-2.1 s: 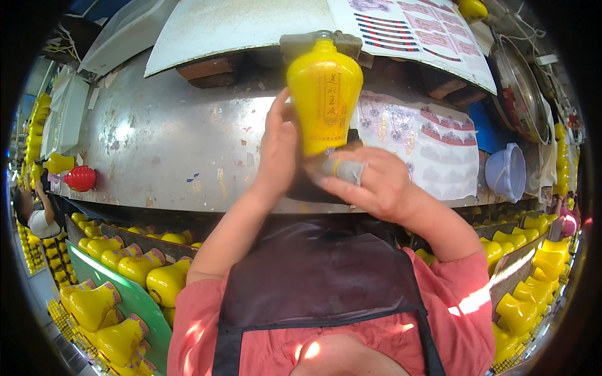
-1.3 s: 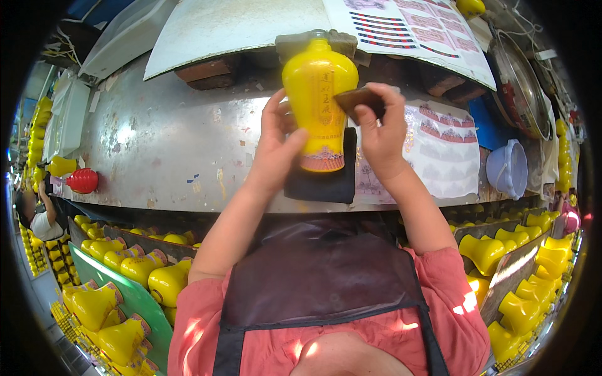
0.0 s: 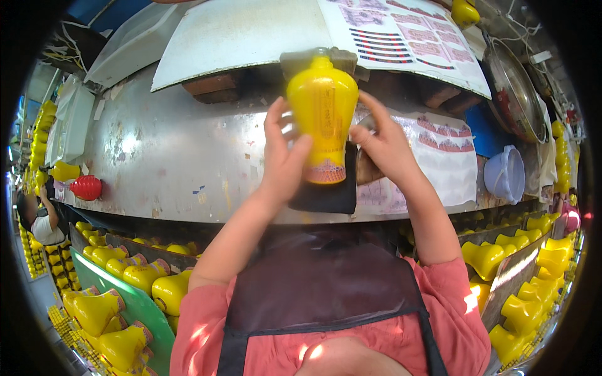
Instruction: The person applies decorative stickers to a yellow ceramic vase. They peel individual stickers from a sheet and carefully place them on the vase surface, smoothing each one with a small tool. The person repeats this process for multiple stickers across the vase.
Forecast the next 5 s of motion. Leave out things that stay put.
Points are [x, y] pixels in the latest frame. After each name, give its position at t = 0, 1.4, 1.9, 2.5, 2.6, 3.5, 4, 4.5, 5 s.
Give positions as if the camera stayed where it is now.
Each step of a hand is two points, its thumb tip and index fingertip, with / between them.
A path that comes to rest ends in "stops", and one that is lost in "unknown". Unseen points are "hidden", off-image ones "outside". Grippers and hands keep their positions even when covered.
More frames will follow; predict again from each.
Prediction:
brown flat scraper: [368, 166] [361, 151] [342, 72] [326, 65] [327, 63] [298, 186] [338, 172] [355, 130] [361, 135]
left hand: [306, 134]/[283, 96] [330, 114]/[324, 78] [332, 117]/[308, 66] [315, 90]/[306, 63] [319, 88]/[307, 62] [329, 76]/[322, 67] [312, 70]/[318, 67] [312, 69]/[318, 68] [309, 74]/[315, 68]
right hand: [351, 129]/[357, 94] [340, 124]/[335, 76] [349, 72]/[343, 48] [329, 57]/[332, 46] [331, 56]/[334, 47] [314, 191]/[316, 186] [353, 172]/[352, 167] [357, 134]/[367, 117] [348, 94]/[341, 76]

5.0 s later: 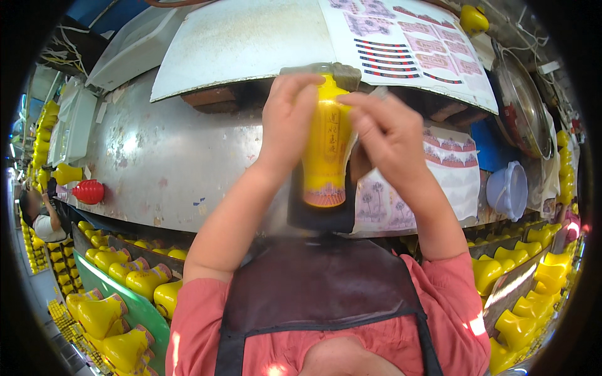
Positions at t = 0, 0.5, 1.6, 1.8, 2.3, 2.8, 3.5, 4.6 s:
brown flat scraper: [361, 160] [359, 171] [351, 121] [347, 70] [364, 93] [296, 211] [345, 188] [343, 80]
left hand: [310, 90]/[316, 83] [315, 99]/[313, 87] [297, 95]/[312, 88] [322, 116]/[310, 87] [328, 89]/[325, 84] [336, 98]/[336, 88] [306, 92]/[319, 84] [342, 137]/[308, 87]
right hand: [349, 115]/[343, 96] [337, 128]/[333, 95] [352, 114]/[350, 96] [344, 76]/[343, 59] [371, 100]/[363, 88] [318, 211]/[311, 206] [355, 192]/[354, 185] [350, 74]/[348, 56]

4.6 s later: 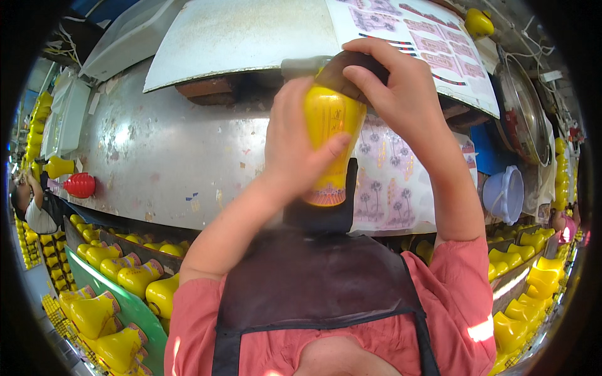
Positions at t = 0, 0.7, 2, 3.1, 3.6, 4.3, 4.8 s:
yellow ceramic vase: [330, 133] [326, 134] [325, 132] [318, 125] [318, 128] [323, 129] [323, 130]
brown flat scraper: [348, 75] [328, 139] [366, 142] [341, 194] hidden hidden hidden
left hand: [343, 135]/[310, 81] [309, 98]/[315, 78] [317, 168]/[300, 114] [315, 184]/[292, 131] [316, 187]/[293, 128] [310, 130]/[286, 93] [308, 133]/[287, 94]
right hand: [355, 70]/[354, 51] [341, 177]/[335, 166] [363, 152]/[373, 149] [355, 193]/[351, 183] [393, 229]/[399, 211] [396, 235]/[397, 219] [403, 232]/[404, 225]

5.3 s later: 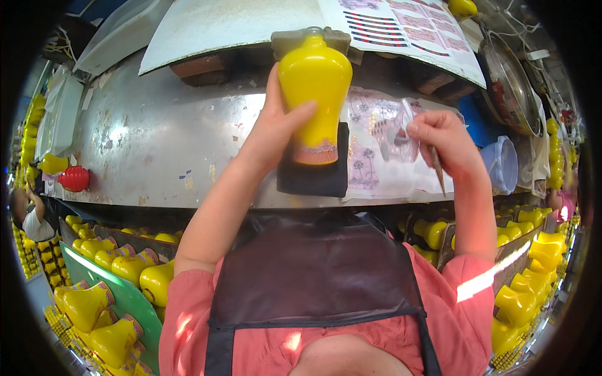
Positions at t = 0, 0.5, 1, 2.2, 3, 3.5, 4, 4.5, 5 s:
brown flat scraper: [437, 167] [415, 112] hidden [368, 145] [365, 162] [350, 160] [358, 160] [348, 164] [349, 165]
purple lotus flower sticker: [397, 134] [378, 52] [325, 84] [322, 98] [319, 95] stops
left hand: [316, 104]/[290, 62] [320, 106]/[284, 65] [319, 82]/[290, 50] [291, 111]/[277, 77] [297, 111]/[279, 79] [304, 114]/[279, 79] [295, 107]/[275, 73] [317, 112]/[299, 62] [313, 114]/[301, 64]
right hand: [407, 125]/[404, 135] [378, 53]/[376, 54] [325, 140]/[335, 142] [342, 98]/[350, 57] [337, 122]/[353, 73] [330, 118]/[353, 74] [342, 114]/[353, 71] [328, 121]/[355, 74] [329, 122]/[355, 74]

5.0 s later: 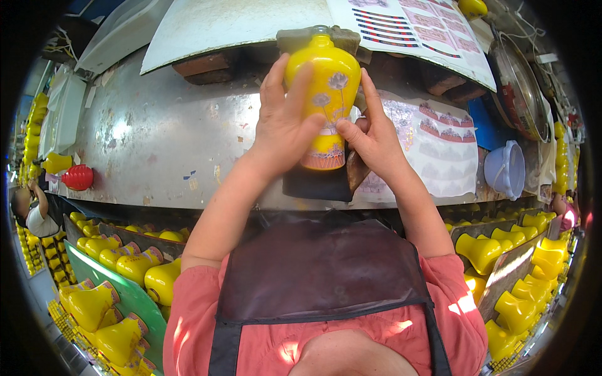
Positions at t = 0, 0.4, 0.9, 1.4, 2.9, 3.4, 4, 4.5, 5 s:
brown flat scraper: [357, 168] [358, 166] [368, 148] [376, 98] [371, 167] [372, 158] [380, 149] [374, 144] [365, 133]
purple lotus flower sticker: [325, 98] [324, 97] [325, 98] [325, 101] [316, 99] [331, 98] [342, 100] [335, 103] [330, 104]
left hand: [320, 116]/[308, 64] [321, 118]/[310, 65] [324, 116]/[306, 62] [327, 119]/[307, 63] [284, 75]/[285, 59] [284, 97]/[282, 73] [279, 100]/[285, 75] [309, 100]/[286, 68] [330, 121]/[297, 62]
right hand: [337, 124]/[364, 74] [338, 123]/[364, 73] [347, 100]/[365, 59] [382, 82]/[376, 67] [364, 119]/[361, 83] [366, 109]/[362, 79] [369, 109]/[361, 78] [368, 99]/[360, 69] [348, 93]/[331, 62]

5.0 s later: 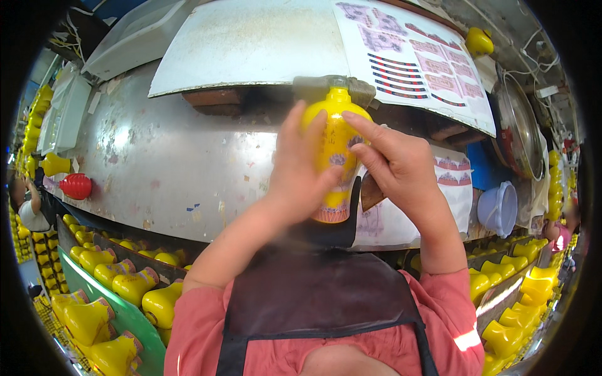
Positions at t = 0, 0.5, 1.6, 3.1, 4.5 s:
brown flat scraper: [372, 191] [377, 184] [367, 208] [372, 188] [376, 181]
left hand: [337, 170]/[311, 110] [349, 174]/[317, 112] [328, 172]/[295, 118] [345, 168]/[312, 110] [344, 171]/[327, 117]
right hand: [359, 150]/[347, 118] [354, 147]/[339, 111] [350, 172]/[366, 119] [355, 151]/[342, 113] [356, 152]/[338, 112]

